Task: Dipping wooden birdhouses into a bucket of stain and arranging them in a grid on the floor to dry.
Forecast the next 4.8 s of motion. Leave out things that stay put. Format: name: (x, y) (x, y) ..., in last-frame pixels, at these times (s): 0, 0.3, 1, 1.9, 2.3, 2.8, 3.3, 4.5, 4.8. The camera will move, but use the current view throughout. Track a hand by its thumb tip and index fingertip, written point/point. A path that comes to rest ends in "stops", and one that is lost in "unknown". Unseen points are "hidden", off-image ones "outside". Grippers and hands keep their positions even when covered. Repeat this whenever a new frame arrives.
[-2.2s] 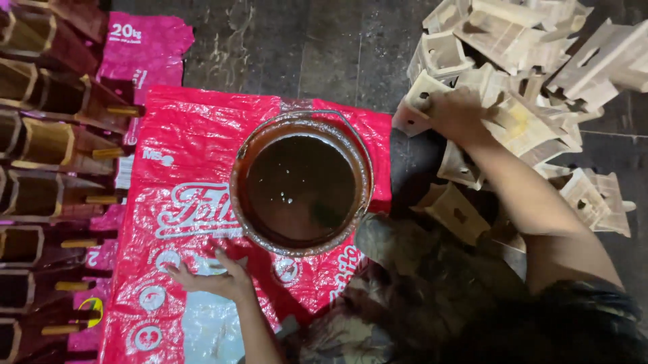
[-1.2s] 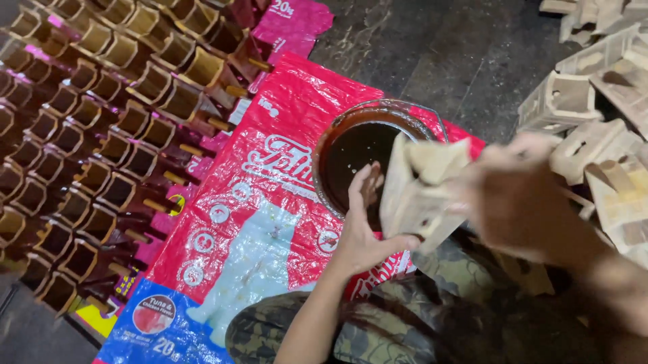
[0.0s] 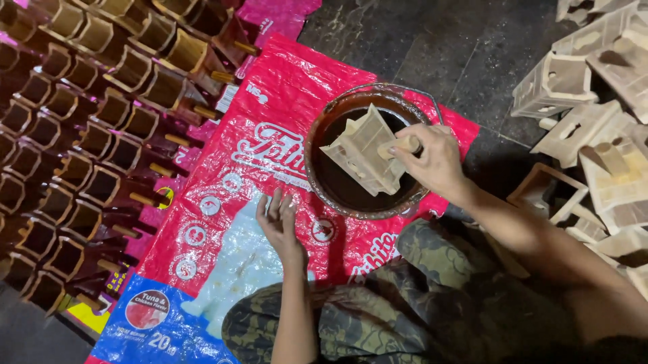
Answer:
wooden birdhouse with perch peg: (367, 151) (366, 151) (366, 152) (366, 149) (352, 136) (348, 131) (376, 142) (380, 128) (389, 113)
left hand: (289, 208)/(263, 197) (291, 222)/(265, 218) (291, 220)/(269, 216) (308, 188)/(288, 180) (324, 156)/(309, 158) (342, 154)/(313, 161) (368, 159)/(329, 158) (374, 160)/(325, 157) (373, 162)/(318, 163)
right hand: (392, 151)/(397, 137) (388, 155)/(394, 141) (375, 162)/(380, 150) (382, 152)/(384, 140) (388, 155)/(394, 142) (398, 169)/(399, 157) (422, 147)/(419, 140) (416, 117)/(417, 93) (433, 107)/(443, 77)

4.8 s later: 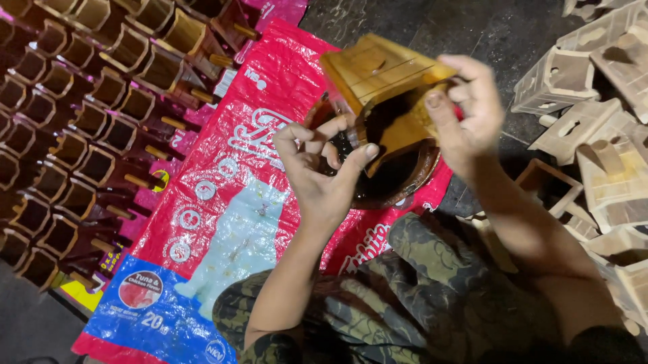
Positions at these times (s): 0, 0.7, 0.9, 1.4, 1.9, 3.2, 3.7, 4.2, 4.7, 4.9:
wooden birdhouse with perch peg: (387, 96) (370, 130) (375, 142) (378, 127) (371, 139) (374, 144) (373, 123) (375, 145) (373, 124) (372, 130)
left hand: (368, 146)/(312, 144) (364, 180)/(324, 169) (369, 182)/(331, 167) (374, 174)/(330, 157) (369, 174)/(328, 158) (367, 169)/(333, 153) (372, 179)/(324, 156) (363, 170)/(331, 155) (375, 180)/(328, 156) (365, 164)/(326, 141)
right hand: (432, 93)/(444, 61) (413, 139)/(435, 119) (411, 140)/(418, 131) (419, 125)/(423, 128) (405, 131)/(409, 131) (395, 125)/(411, 109) (415, 129)/(432, 111) (398, 126)/(409, 112) (406, 129)/(414, 125) (403, 116)/(421, 101)

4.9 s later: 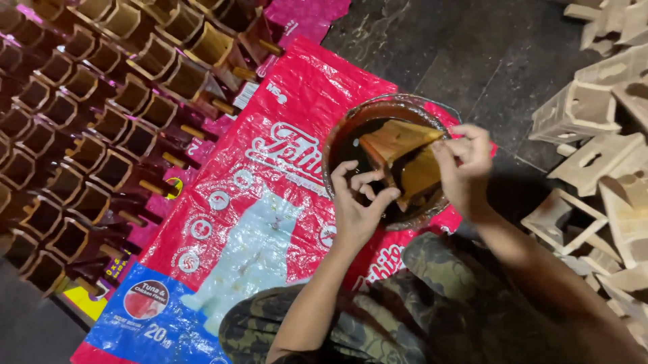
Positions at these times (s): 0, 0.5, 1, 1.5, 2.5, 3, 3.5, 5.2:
wooden birdhouse with perch peg: (403, 157) (397, 51) outside outside hidden hidden outside outside
wooden birdhouse with yellowish front and perch peg: (626, 217) hidden hidden hidden hidden hidden hidden (628, 121)
left hand: (396, 191)/(356, 164) (280, 145)/(265, 146) (281, 149)/(264, 151) (278, 152)/(266, 157) (279, 151)/(269, 158) (281, 152)/(268, 156) (283, 146)/(268, 153) (283, 225)/(245, 227)
right hand: (434, 145)/(454, 132) (429, 14)/outside outside outside unknown

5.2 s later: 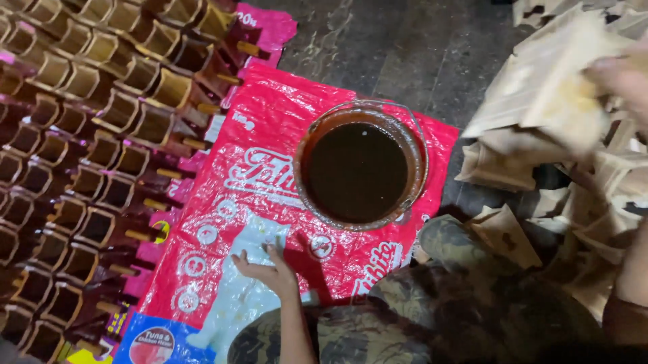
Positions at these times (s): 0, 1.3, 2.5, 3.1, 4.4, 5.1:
wooden birdhouse with yellowish front and perch peg: (547, 86) (357, 163) (343, 172) (334, 144) (358, 158) (353, 149)
left hand: (268, 247)/(233, 256) (282, 243)/(260, 246) (294, 222)/(274, 219) (318, 178)/(300, 184) (348, 171)/(316, 175) (343, 171)/(307, 175)
right hand: (567, 69)/(572, 66) (367, 168)/(366, 159) (345, 165)/(355, 160) (385, 145)/(382, 149) (404, 149)/(406, 137) (378, 140)/(387, 112)

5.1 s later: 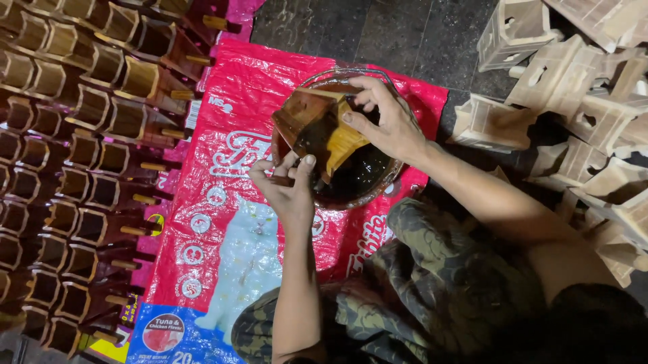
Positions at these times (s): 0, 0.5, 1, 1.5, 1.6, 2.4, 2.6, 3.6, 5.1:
wooden birdhouse with yellowish front and perch peg: (320, 129) (317, 128) (319, 128) (323, 128) (321, 129) (331, 141) (336, 139) (343, 139) (341, 144)
left hand: (311, 154)/(274, 162) (311, 151)/(271, 160) (309, 153)/(272, 161) (316, 158)/(274, 158) (317, 160)/(272, 156) (333, 183)/(295, 180) (340, 188)/(298, 183) (340, 186)/(301, 176) (341, 178)/(302, 165)
right hand: (345, 118)/(353, 85) (339, 112)/(343, 79) (340, 113)/(342, 83) (342, 108)/(346, 81) (339, 106)/(345, 77) (365, 134)/(375, 114) (368, 138)/(388, 108) (382, 133)/(398, 111) (367, 116)/(370, 101)

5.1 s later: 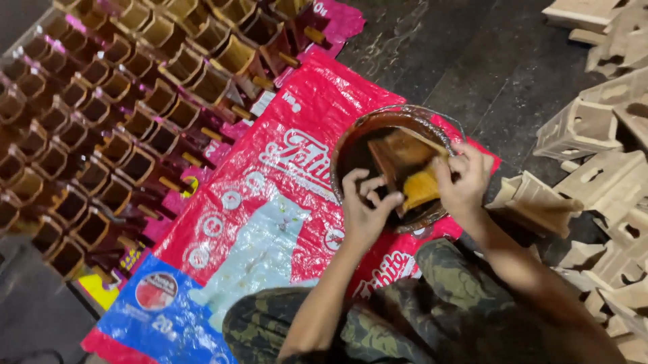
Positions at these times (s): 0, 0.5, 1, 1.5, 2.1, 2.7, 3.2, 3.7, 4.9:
wooden birdhouse with yellowish front and perch peg: (408, 168) (407, 163) (414, 163) (407, 173) (405, 164) (403, 155) (425, 125) (410, 28) outside
left hand: (399, 197)/(366, 174) (399, 199)/(363, 176) (406, 200)/(369, 177) (400, 195)/(365, 172) (397, 194)/(365, 172) (395, 192)/(362, 176) (372, 141)/(362, 128) (309, 112)/(296, 107) (311, 124)/(301, 128)
right hand: (438, 151)/(448, 140) (434, 158)/(445, 144) (441, 158)/(453, 147) (430, 152)/(447, 135) (433, 151)/(440, 141) (433, 152)/(443, 139) (454, 111)/(476, 94) outside outside

